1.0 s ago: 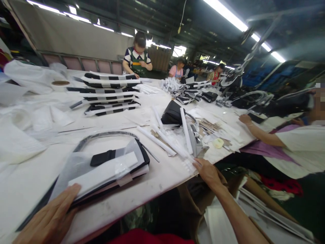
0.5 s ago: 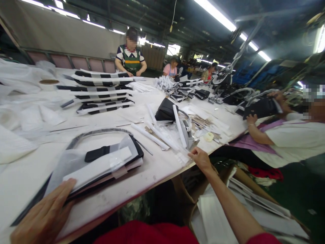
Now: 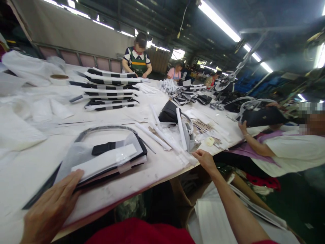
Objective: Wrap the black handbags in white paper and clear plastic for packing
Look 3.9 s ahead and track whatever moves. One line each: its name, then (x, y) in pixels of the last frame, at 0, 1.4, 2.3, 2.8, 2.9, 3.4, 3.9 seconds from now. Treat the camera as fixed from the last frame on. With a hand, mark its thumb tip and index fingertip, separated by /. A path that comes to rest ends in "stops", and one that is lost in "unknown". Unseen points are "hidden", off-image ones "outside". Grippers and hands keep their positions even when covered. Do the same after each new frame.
black handbag wrapped in white paper: (99, 157) (99, 157) (99, 157) (100, 154) (100, 155) (104, 147) (102, 145)
clear plastic strip: (175, 142) (175, 142) (175, 148) (163, 158) (151, 188) (65, 211) hidden
left hand: (79, 189)/(80, 174) (78, 188)/(79, 172) (78, 187)/(79, 172) (73, 185)/(71, 172) (71, 186)/(69, 172) (56, 191)/(52, 176) (56, 189)/(46, 177)
right hand: (193, 153)/(195, 157) (195, 156)/(195, 156) (190, 158)/(189, 159) (180, 177)/(185, 180) (167, 198)/(173, 199) (86, 181)/(88, 186) unknown

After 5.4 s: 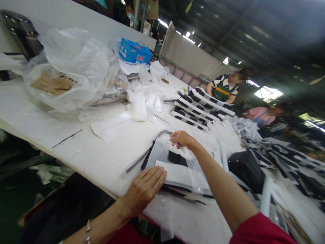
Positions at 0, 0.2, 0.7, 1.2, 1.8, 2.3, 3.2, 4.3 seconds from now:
clear plastic strip: (166, 207) (165, 209) (164, 210) (165, 207) (164, 209) (165, 210) (161, 205) (158, 195)
right hand: (170, 141)/(171, 139) (174, 140)/(171, 140) (172, 156)/(167, 160) (163, 181)/(163, 159) (163, 162)/(163, 167) (168, 180)/(166, 183) (165, 226)/(159, 225) (166, 147)/(166, 154)

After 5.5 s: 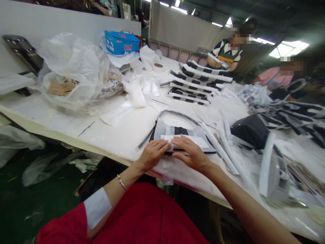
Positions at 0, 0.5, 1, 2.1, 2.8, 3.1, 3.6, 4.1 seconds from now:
clear plastic strip: (168, 164) (164, 164) (166, 160) (168, 150) (168, 148) stops
right hand: (174, 154)/(170, 142) (170, 170)/(165, 172) (172, 164)/(167, 167) (173, 154)/(172, 157) (167, 143)/(169, 146) (167, 142)/(169, 144) stops

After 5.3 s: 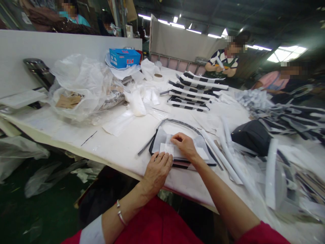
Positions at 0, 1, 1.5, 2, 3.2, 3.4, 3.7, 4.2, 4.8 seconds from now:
piece of clear tape: hidden (309, 212) (316, 214) (306, 233) (165, 145) (164, 146) (167, 145) hidden hidden
right hand: (173, 140)/(174, 141) (316, 206)/(310, 211) outside (306, 228)/(314, 239) (170, 153)/(172, 151) (169, 152)/(171, 149) (169, 147)/(170, 138) (160, 144)/(161, 129) (178, 149)/(179, 138)

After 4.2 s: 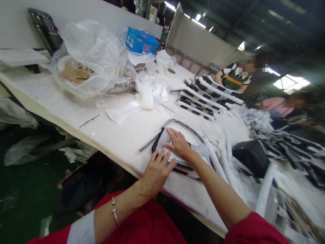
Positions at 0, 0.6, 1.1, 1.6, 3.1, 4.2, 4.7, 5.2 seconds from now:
black handbag wrapped in white paper: (180, 153) (180, 153) (180, 151) (180, 167) (179, 166) (179, 159) (191, 160) (191, 160)
clear plastic strip: (167, 148) (167, 148) (172, 148) (171, 164) (166, 160) (170, 155) (180, 160) (188, 164)
right hand: (163, 144)/(166, 129) (181, 153)/(183, 141) (182, 148)/(185, 139) (183, 168)/(186, 153) (181, 166)/(186, 153) (184, 168)/(188, 152) (190, 170)/(194, 151) (313, 242)/(306, 229)

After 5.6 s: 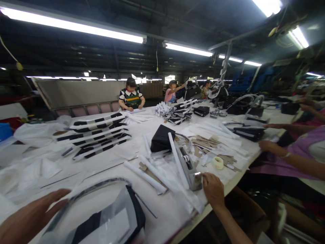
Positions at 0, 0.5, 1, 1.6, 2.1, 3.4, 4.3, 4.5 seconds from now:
unwrapped black handbag: (162, 139) (162, 139) (163, 134) (155, 130) (155, 126) (157, 129) stops
rolled white paper strip: (178, 161) (178, 161) (178, 161) (178, 161) (178, 161) (175, 172) (168, 157) (168, 157)

